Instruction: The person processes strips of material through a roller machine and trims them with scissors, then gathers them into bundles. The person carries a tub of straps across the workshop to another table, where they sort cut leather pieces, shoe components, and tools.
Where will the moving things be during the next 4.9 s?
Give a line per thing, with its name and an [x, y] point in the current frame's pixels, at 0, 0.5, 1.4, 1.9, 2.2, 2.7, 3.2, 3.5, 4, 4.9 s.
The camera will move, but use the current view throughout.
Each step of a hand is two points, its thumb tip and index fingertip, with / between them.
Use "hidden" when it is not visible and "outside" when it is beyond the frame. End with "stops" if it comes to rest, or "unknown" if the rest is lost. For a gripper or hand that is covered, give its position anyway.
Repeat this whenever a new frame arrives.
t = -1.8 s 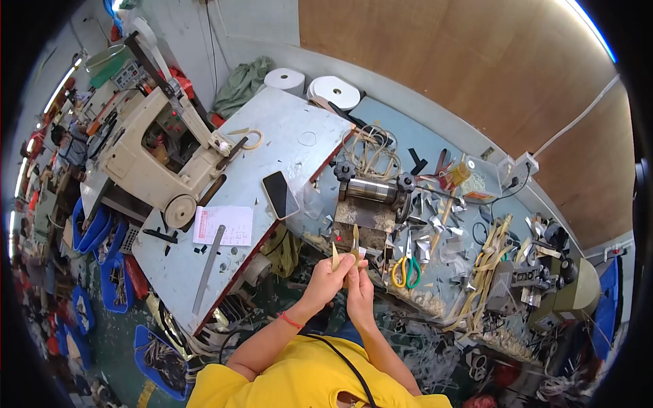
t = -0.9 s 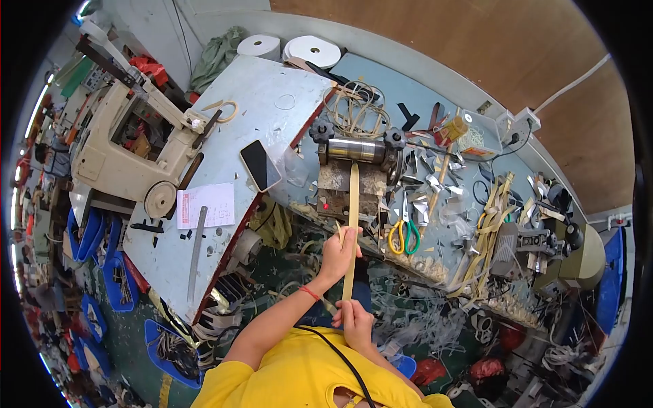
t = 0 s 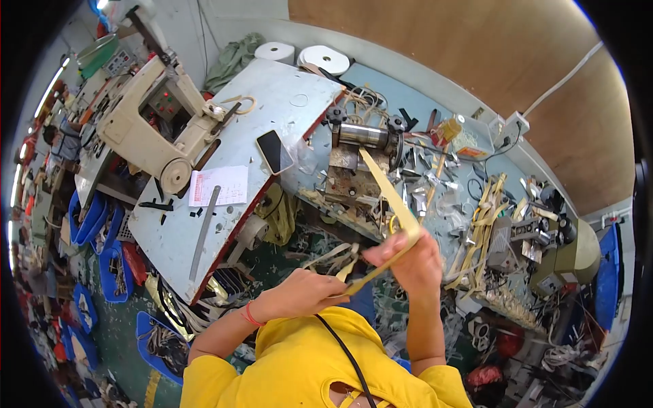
long tan strip: [400, 209] [469, 153] [359, 229] [361, 220] [359, 215] [360, 197] [363, 160] hidden hidden hidden
long tan strip: [345, 271] [250, 292] [347, 235] [351, 228] [348, 224] [350, 206] [348, 202] [372, 196] [391, 206] [384, 211]
small metal folding guide: hidden hidden hidden hidden hidden hidden hidden [362, 160] [361, 185] [387, 184]
left hand: [344, 302]/[348, 292] [218, 336]/[212, 333] [359, 235]/[365, 238] [361, 226]/[368, 229] [359, 223]/[366, 225] [363, 206]/[369, 212] [360, 200]/[365, 204] [357, 180]/[359, 183] [363, 194]/[366, 188] [385, 219]/[387, 225]
right hand: [412, 258]/[379, 246] [528, 172]/[511, 146] [344, 326]/[330, 329] [350, 307]/[336, 312] [349, 296]/[336, 302] [349, 274]/[340, 282] [359, 236]/[355, 232] [375, 211]/[370, 208] [399, 213]/[394, 213] [389, 189]/[391, 194]

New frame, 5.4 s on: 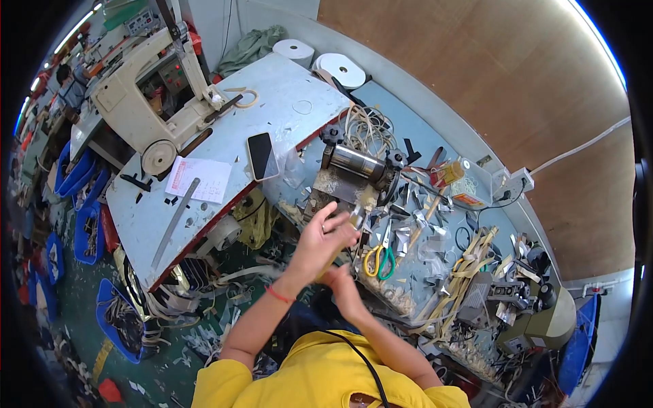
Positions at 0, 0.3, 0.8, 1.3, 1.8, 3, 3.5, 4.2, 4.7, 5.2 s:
long tan strip: [329, 273] [328, 249] [328, 246] [323, 263] [332, 234] [331, 243] [334, 241] [344, 211] [347, 183] [347, 191]
small metal folding guide: [353, 217] [348, 200] hidden hidden hidden hidden hidden hidden hidden hidden
left hand: [347, 227]/[338, 208] [344, 209]/[336, 211] [342, 209]/[350, 219] [342, 220]/[349, 230] [323, 291]/[308, 269] [336, 234]/[345, 241] [338, 231]/[348, 241] [346, 204]/[354, 215] [342, 193]/[346, 204] [343, 197]/[348, 212]
right hand: [338, 265]/[320, 266] [315, 287]/[304, 290] [307, 289]/[295, 295] [298, 306]/[288, 311] [344, 254]/[327, 245] [302, 316]/[290, 321] [309, 311]/[298, 317] [323, 287]/[311, 295] [370, 173]/[371, 164] [363, 142]/[362, 152]

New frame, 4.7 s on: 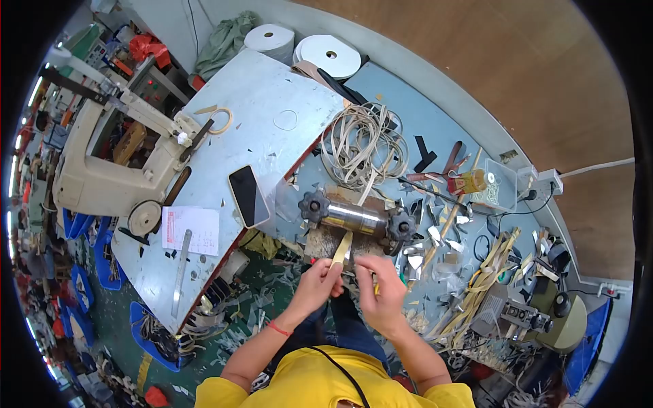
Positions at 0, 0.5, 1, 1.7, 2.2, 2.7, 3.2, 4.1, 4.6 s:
long tan strip: [343, 248] [345, 250] [345, 246] [345, 248] [342, 252] [336, 262] [335, 289] [343, 252] [337, 248]
small metal folding guide: hidden hidden hidden hidden hidden hidden hidden [335, 271] [329, 258]
yellow and green scissors: [396, 273] [396, 273] [396, 273] [396, 273] [396, 273] [396, 273] [396, 273] [417, 311] [381, 272]
left hand: [336, 266]/[343, 272] [339, 265]/[346, 279] [342, 265]/[350, 275] [342, 270]/[348, 277] [337, 273]/[341, 284] [329, 285]/[333, 293] [326, 309]/[330, 315] [338, 274]/[338, 274] [331, 264]/[330, 265]
right hand: [364, 264]/[365, 253] [362, 176]/[361, 187] [370, 167]/[364, 180] [375, 172]/[367, 185] [369, 173]/[366, 190] [351, 158]/[374, 146] [337, 208]/[338, 200] [402, 315]/[417, 291] [363, 276]/[367, 273]

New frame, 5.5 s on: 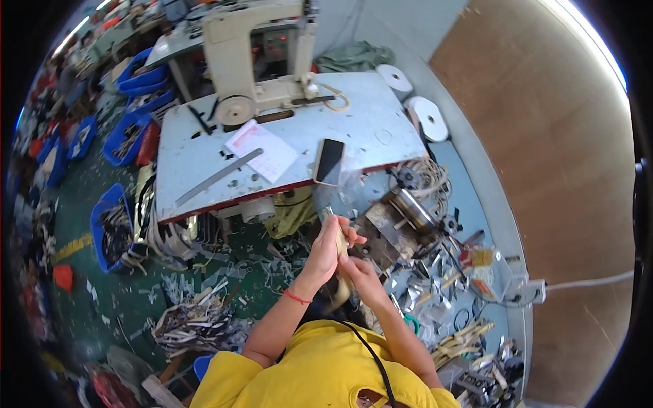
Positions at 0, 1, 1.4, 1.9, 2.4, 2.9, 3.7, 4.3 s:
long tan strip: [341, 245] [328, 264] [323, 270] [318, 265] hidden hidden hidden hidden
small metal folding guide: [330, 215] [310, 241] [305, 248] hidden hidden hidden hidden [300, 236]
left hand: [332, 217]/[346, 224] [303, 261]/[307, 266] [304, 241]/[314, 250] [292, 248]/[304, 256] [301, 279]/[302, 279] [297, 261]/[307, 267] [312, 281]/[317, 282] [304, 241]/[310, 246]
right hand: [346, 258]/[340, 262] [312, 268]/[307, 281] [324, 239]/[318, 250] [315, 241]/[308, 248] [309, 270]/[304, 281] [316, 259]/[314, 271] [315, 276]/[314, 287] [389, 330]/[401, 325]

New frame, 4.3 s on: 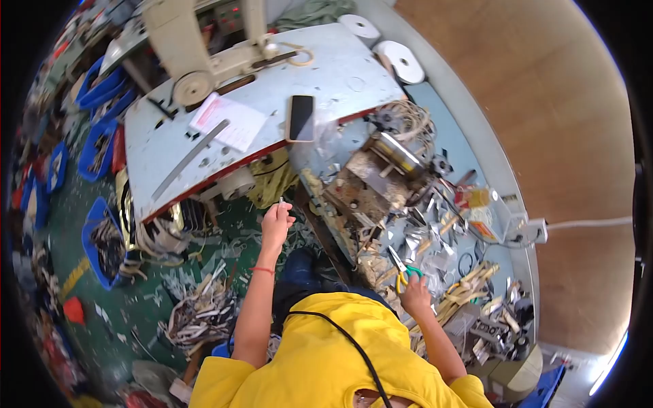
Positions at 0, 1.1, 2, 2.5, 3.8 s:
bundle of beige folded straps: [406, 128] [414, 126] [495, 94] [581, 146] hidden
left hand: [286, 206]/[293, 210] [407, 139]/[405, 123] [478, 102]/[490, 93] [577, 161]/[576, 98] unknown
right hand: [393, 286]/[405, 279] [381, 232]/[381, 235] [494, 134]/[483, 139] [569, 152]/[567, 136] [536, 206]/[535, 202]

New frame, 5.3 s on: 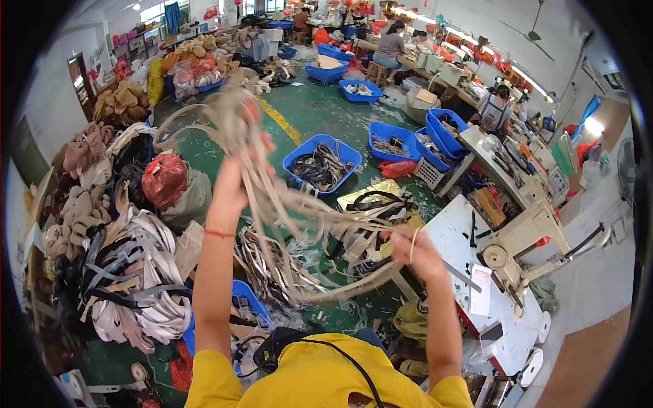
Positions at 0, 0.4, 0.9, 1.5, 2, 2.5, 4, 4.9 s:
bundle of beige folded straps: [250, 163] [408, 226] [460, 211] [443, 213] [436, 220] [461, 251] [454, 255] [459, 296]
steel ruler: [459, 275] [459, 275] [459, 275] [459, 275] [459, 272] [483, 268] [441, 241] [450, 279]
pale rubber band: [413, 245] [454, 207] [481, 219] [456, 240] hidden hidden hidden hidden
wooden stool: hidden hidden hidden hidden hidden hidden [385, 376] [387, 402]
left hand: [256, 146]/[269, 137] [410, 242]/[408, 219] [470, 228]/[469, 225] [444, 241]/[445, 235] [435, 235]/[427, 222] [473, 240]/[464, 246] [457, 255]/[454, 250] [464, 299]/[463, 290]
right hand: [390, 238]/[385, 236] [441, 181]/[427, 181] [487, 202]/[468, 207] [478, 227]/[459, 230] [462, 271]/[466, 266] [474, 293]/[479, 290] [377, 384]/[365, 366] [407, 391]/[407, 388]

